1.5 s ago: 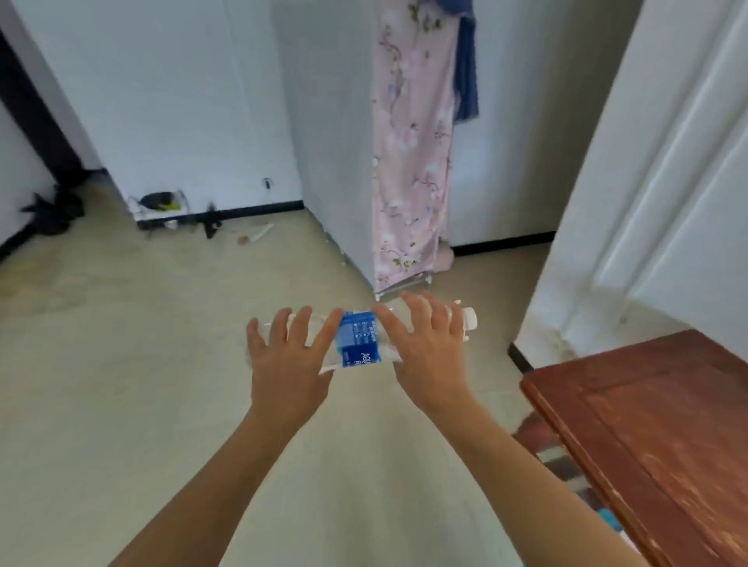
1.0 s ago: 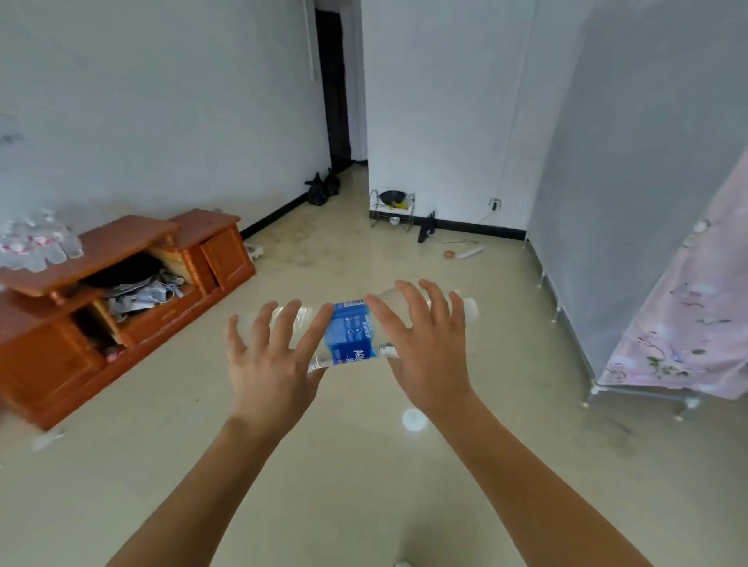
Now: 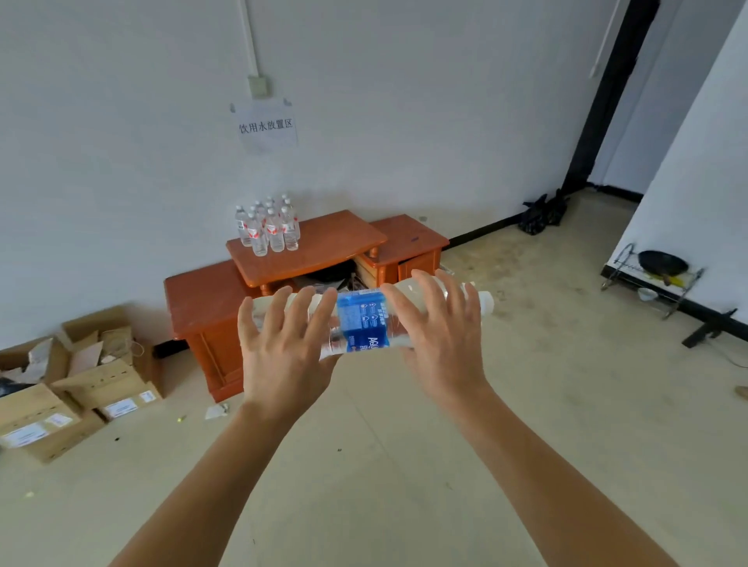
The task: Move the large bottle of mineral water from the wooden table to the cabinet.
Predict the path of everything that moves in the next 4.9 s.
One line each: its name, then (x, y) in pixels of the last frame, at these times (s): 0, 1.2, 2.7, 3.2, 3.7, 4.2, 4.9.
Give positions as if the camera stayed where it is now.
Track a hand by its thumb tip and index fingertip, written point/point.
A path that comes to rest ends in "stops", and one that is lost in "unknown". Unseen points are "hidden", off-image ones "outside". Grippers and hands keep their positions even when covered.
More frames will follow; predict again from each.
large water bottle with blue label and white handle: (369, 319) (305, 176) (323, 191) (317, 201) (318, 203) (318, 203) hidden
left hand: (332, 350)/(321, 292) (286, 186)/(285, 162) (304, 204)/(295, 196) (299, 218)/(291, 207) (285, 185)/(275, 186) (231, 178)/(210, 169) (55, 301)/outside
right hand: (399, 335)/(397, 283) (316, 184)/(311, 159) (318, 178)/(329, 174) (308, 194)/(317, 186) (310, 174)/(314, 164) (244, 173)/(237, 160) (52, 280)/outside

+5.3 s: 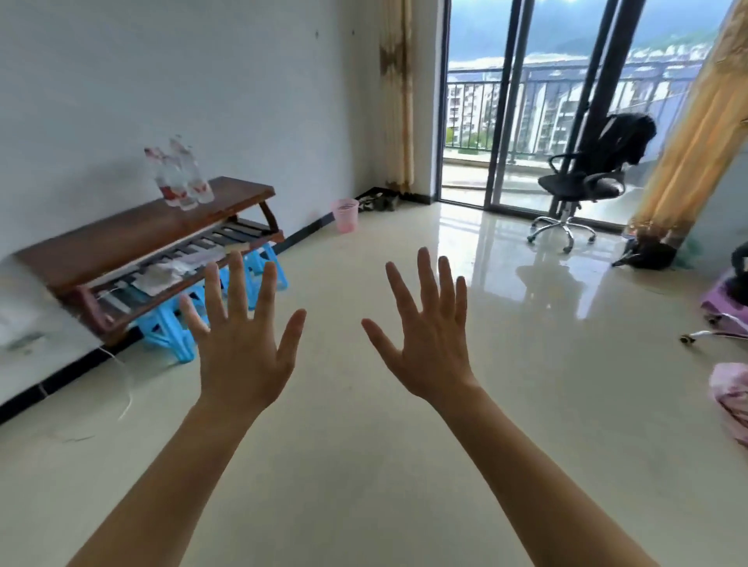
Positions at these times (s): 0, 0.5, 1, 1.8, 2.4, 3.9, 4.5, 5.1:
large water bottle with red-white label, white cap and red handle: (176, 184) (176, 184) (176, 184) (176, 184) (176, 184) (201, 210) stops
left hand: (297, 312)/(268, 265) (162, 235)/(129, 213) (163, 184)/(144, 171) (165, 161)/(142, 147) (172, 173)/(149, 162) (183, 205)/(180, 199) (185, 209)/(178, 197) (191, 207)/(177, 205)
right hand: (370, 319)/(396, 263) (214, 241)/(218, 210) (208, 185)/(211, 161) (191, 161)/(191, 139) (181, 156)/(184, 140) (213, 189)/(221, 193) (201, 205)/(193, 193) (203, 207)/(190, 199)

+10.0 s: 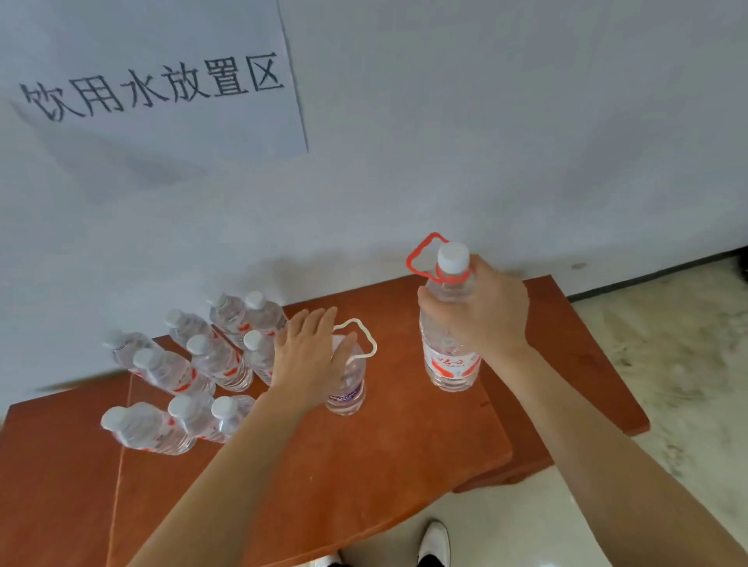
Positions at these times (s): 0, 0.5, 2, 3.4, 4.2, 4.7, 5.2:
large water bottle with red-white label, white cap and red handle: (450, 327) (360, 299) (361, 461) hidden hidden hidden hidden
left hand: (352, 328)/(334, 313) (346, 331)/(335, 339) unknown
right hand: (421, 284)/(449, 280) (350, 278)/(368, 274) outside unknown

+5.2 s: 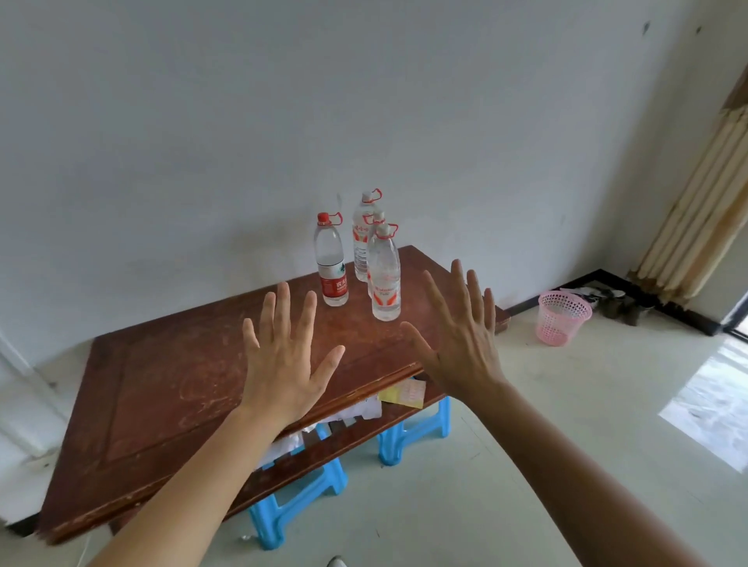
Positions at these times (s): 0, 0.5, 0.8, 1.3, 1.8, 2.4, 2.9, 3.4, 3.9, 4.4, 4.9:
large water bottle with red-white label, white cap and red handle: (385, 275) (385, 275) (385, 275) (421, 272) (435, 302) (427, 313) (431, 316) (438, 358) (559, 395) hidden hidden
left hand: (338, 343)/(307, 294) (347, 248)/(326, 217) (359, 258)/(338, 235) (425, 287)/(402, 268) (433, 305)/(421, 284) (424, 314)/(406, 287) (423, 319)/(415, 281) (411, 346)/(421, 324) (506, 374)/(546, 348) unknown
right hand: (406, 321)/(427, 270) (383, 223)/(397, 199) (374, 225)/(378, 207) (445, 229)/(443, 234) (465, 273)/(460, 274) (435, 313)/(424, 273) (438, 312)/(429, 284) (443, 366)/(446, 335) (557, 428)/(583, 375) unknown

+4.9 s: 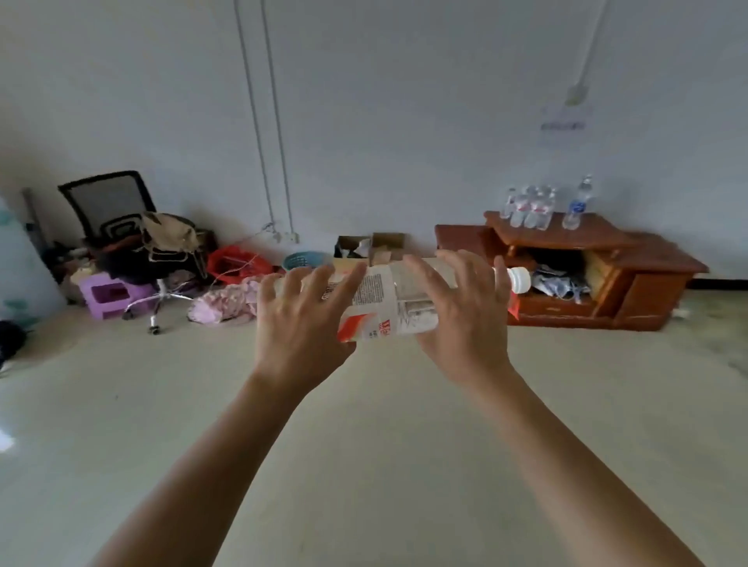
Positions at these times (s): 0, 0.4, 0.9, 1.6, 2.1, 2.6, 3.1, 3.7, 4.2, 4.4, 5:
large water bottle with red-white label, white cap and red handle: (394, 299) (572, 257) (593, 196) (618, 166) (624, 155) (628, 146) (646, 164) (631, 183) (621, 197) stops
left hand: (352, 336)/(353, 267) (528, 279)/(549, 221) (569, 210)/(576, 173) (604, 173)/(604, 153) (607, 162)/(612, 144) (613, 156)/(615, 141) (634, 170)/(634, 158) (612, 184)/(606, 185) (610, 187)/(602, 187) (618, 177)/(606, 182) (580, 189)/(565, 191)
right hand: (416, 319)/(417, 250) (578, 282)/(602, 230) (599, 212)/(615, 173) (622, 183)/(633, 152) (629, 166)/(637, 141) (637, 154)/(644, 132) (657, 156)/(660, 158) (625, 179)/(635, 179) (614, 195)/(621, 194) (619, 202)/(629, 203) (589, 203)/(585, 201)

